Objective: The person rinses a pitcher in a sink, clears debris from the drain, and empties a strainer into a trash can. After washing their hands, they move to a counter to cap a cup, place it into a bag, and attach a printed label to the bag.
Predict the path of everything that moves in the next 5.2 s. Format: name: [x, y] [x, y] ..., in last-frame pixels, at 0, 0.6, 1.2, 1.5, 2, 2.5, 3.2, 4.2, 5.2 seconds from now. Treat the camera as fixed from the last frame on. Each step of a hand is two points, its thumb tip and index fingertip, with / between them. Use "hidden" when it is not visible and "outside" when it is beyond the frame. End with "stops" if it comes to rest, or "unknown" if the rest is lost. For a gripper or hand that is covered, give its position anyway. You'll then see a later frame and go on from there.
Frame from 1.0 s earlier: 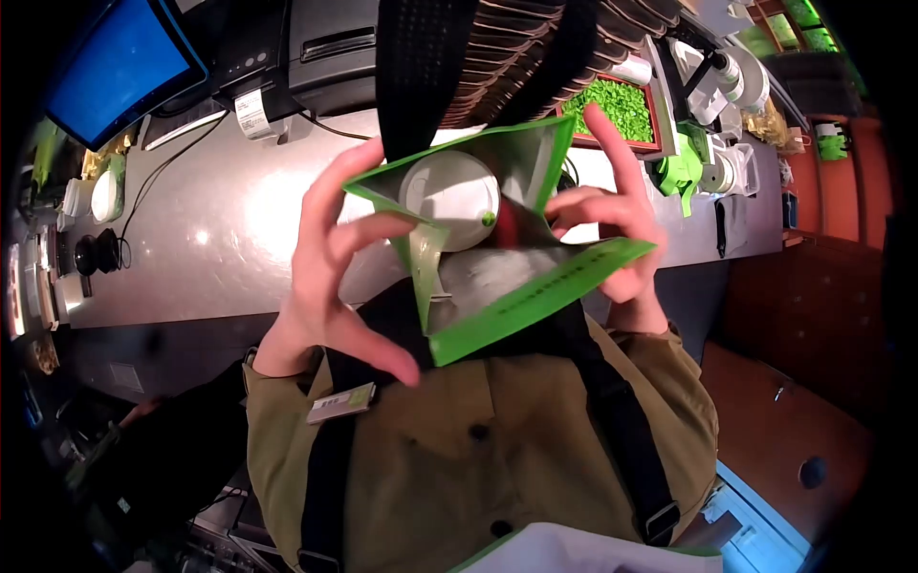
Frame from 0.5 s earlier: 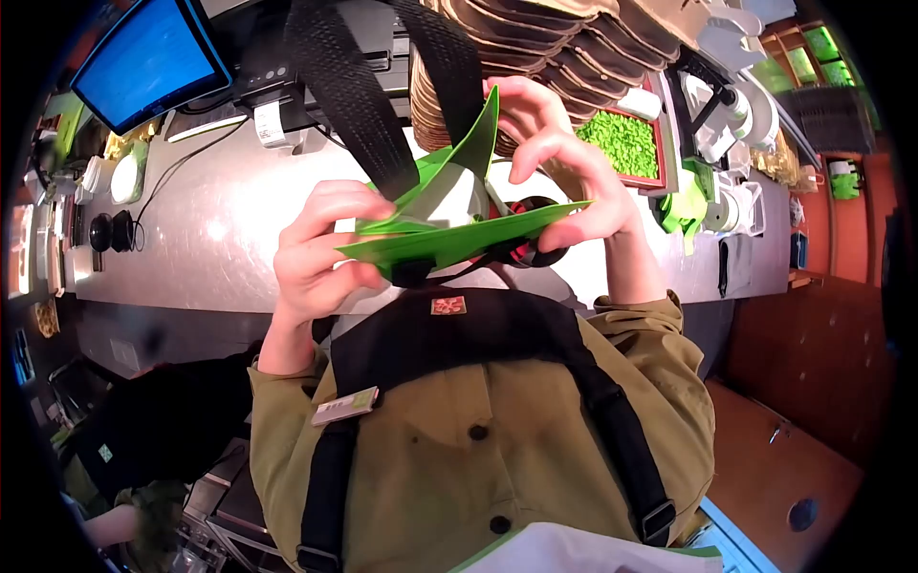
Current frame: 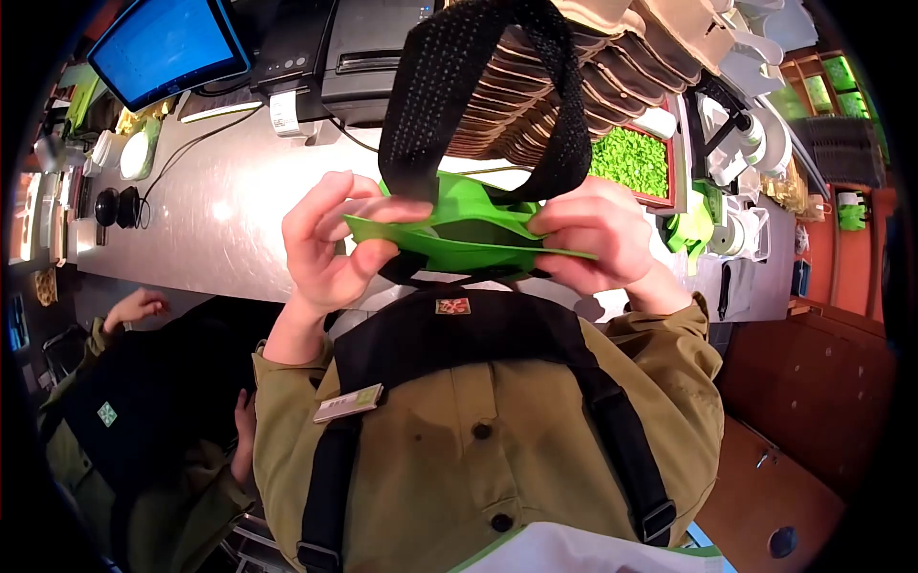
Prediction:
green insulated bag with black handles: [462, 229] [462, 239] [483, 238] [464, 235] stops
white printed receipt: [654, 122] [654, 122] [654, 122] [671, 129] [638, 236] [577, 271] [714, 161] [741, 203] [735, 206]
white and green sticker label: hidden hidden hidden hidden hidden hidden [761, 159] [778, 174] [779, 177]
left hand: [391, 256]/[354, 177] [403, 264]/[405, 235] [459, 264]/[466, 237] [540, 356]/[445, 315] [633, 288]/[631, 258] [601, 316]/[604, 299] [730, 170]/[728, 162] [760, 205]/[758, 196] [757, 205]/[766, 202]
right hand: [535, 249]/[553, 237] [533, 210]/[574, 209] [634, 180]/[624, 156] [673, 120]/[690, 119] [682, 235]/[690, 197] [643, 285]/[637, 256] [755, 171]/[760, 171] [767, 214]/[768, 202] [777, 208]/[773, 199]

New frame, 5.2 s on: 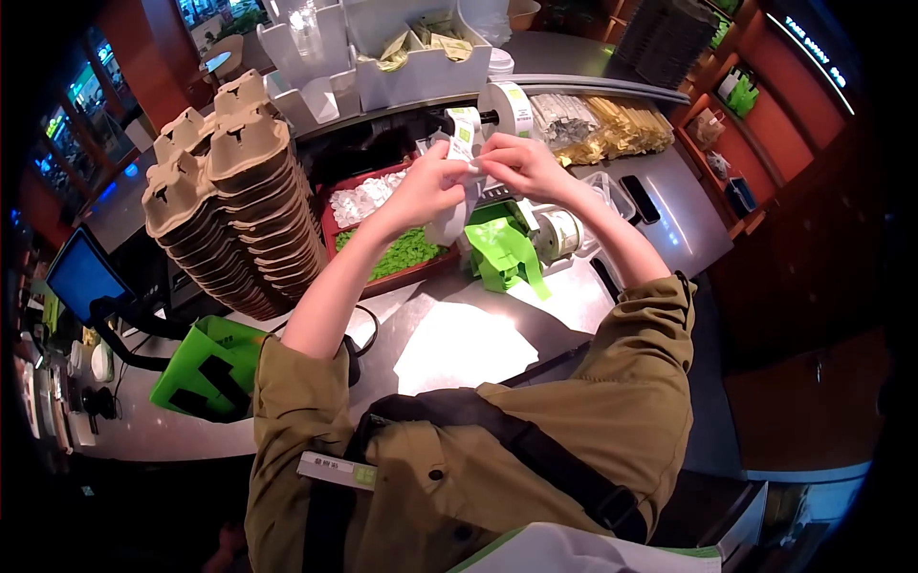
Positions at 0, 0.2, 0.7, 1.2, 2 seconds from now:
white printed receipt: [450, 212] [442, 202] [364, 284] [273, 347] [170, 475]
white and green sticker label: [462, 140] [509, 116] [368, 178] [255, 249] hidden
left hand: [461, 190]/[475, 175] [452, 197]/[465, 175] [369, 290]/[298, 216] [299, 345]/[216, 302] [156, 452]/[154, 431]
right hand: [487, 169]/[482, 165] [544, 97]/[534, 105] [409, 301]/[394, 183] [350, 370]/[284, 254] [249, 404]/[227, 375]

